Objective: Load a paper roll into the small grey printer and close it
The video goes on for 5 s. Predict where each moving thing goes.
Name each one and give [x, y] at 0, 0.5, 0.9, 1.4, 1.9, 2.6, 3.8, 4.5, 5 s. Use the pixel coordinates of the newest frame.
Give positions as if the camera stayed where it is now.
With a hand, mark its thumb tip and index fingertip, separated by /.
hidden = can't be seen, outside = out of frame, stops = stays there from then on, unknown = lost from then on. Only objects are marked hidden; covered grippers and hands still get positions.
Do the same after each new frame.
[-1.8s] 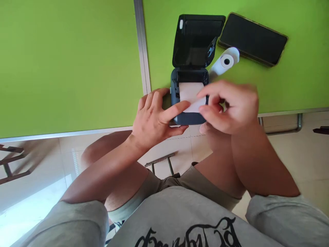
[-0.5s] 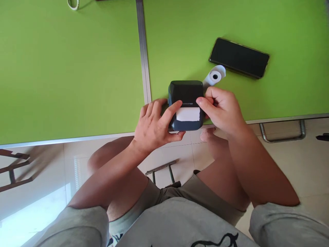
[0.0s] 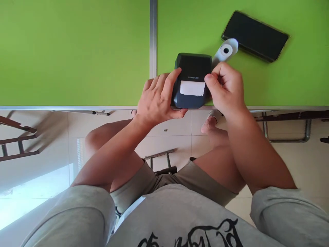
thin paper roll with wide black core: hidden hidden hidden hidden hidden [189, 74] [257, 57] [260, 43] [260, 43]
left hand: [193, 114]/[179, 74] [191, 113]/[174, 75] [191, 111]/[177, 73] [187, 112]/[176, 75] [187, 107]/[174, 76] [157, 26]/[166, 71] [164, 45]/[155, 79] [169, 46]/[160, 79] [169, 50]/[160, 81]
right hand: [202, 71]/[213, 86] [200, 72]/[211, 86] [197, 72]/[213, 84] [200, 73]/[213, 87] [200, 64]/[221, 69] [194, 69]/[191, 67] [238, 62]/[248, 61] [218, 60]/[217, 46] [216, 65]/[213, 56]

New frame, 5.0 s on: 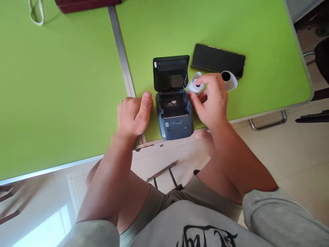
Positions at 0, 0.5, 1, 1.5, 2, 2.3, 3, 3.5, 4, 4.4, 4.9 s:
white paper roll with small core: [196, 84] [195, 91] [195, 90] [197, 92] [198, 88] [195, 89] [182, 91] [175, 103] [174, 115] [173, 124] hidden
right hand: [195, 93]/[190, 86] [195, 101]/[184, 81] [193, 98]/[192, 75] [192, 99]/[189, 91] [191, 97]/[195, 77] [190, 100]/[186, 84] [184, 96]/[179, 88] [179, 101]/[177, 106] [185, 122]/[188, 133] [183, 133]/[188, 141] [180, 106]/[196, 103]

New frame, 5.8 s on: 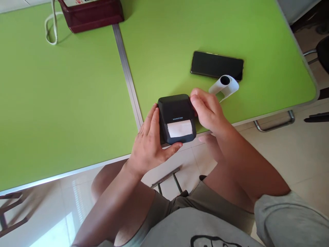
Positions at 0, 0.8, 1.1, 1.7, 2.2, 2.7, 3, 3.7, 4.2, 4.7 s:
white paper roll with small core: hidden hidden hidden hidden [180, 114] [179, 114] [187, 107] [210, 102] [206, 101] [207, 102]
right hand: [190, 93]/[196, 108] [180, 99]/[194, 107] [179, 101]/[195, 107] [184, 123]/[196, 108] [189, 97]/[202, 95] [181, 112]/[175, 107] [186, 113]/[184, 93] [201, 108]/[205, 102] [198, 107]/[198, 90] [207, 91]/[222, 72]

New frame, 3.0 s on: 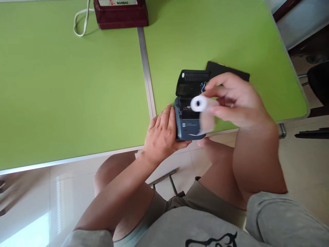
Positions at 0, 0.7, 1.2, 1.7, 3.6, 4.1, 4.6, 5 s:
white paper roll with small core: [204, 105] [219, 105] stops
left hand: [188, 141]/[173, 108] [188, 138]/[172, 106] [191, 139]/[173, 106] [193, 138]/[172, 105] [184, 97]/[185, 96] [190, 110]/[186, 96] [190, 126]/[177, 99] [192, 143]/[175, 107]
right hand: [202, 110]/[203, 93] [211, 109]/[215, 105] [209, 109]/[212, 92] [215, 97]/[231, 81] unknown

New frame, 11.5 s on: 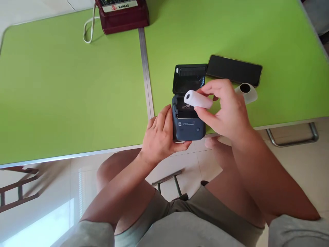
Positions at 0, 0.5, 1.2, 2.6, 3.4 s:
white paper roll with small core: [198, 100] [189, 107] [190, 115] hidden [191, 121]
left hand: [192, 142]/[174, 108] [193, 142]/[174, 108] [191, 141]/[186, 120] [193, 143]/[174, 107] [193, 147]/[177, 108]
right hand: [199, 108]/[197, 93] [191, 105]/[190, 106] [207, 98]/[214, 69] [204, 95]/[197, 96] [194, 113]/[203, 86]

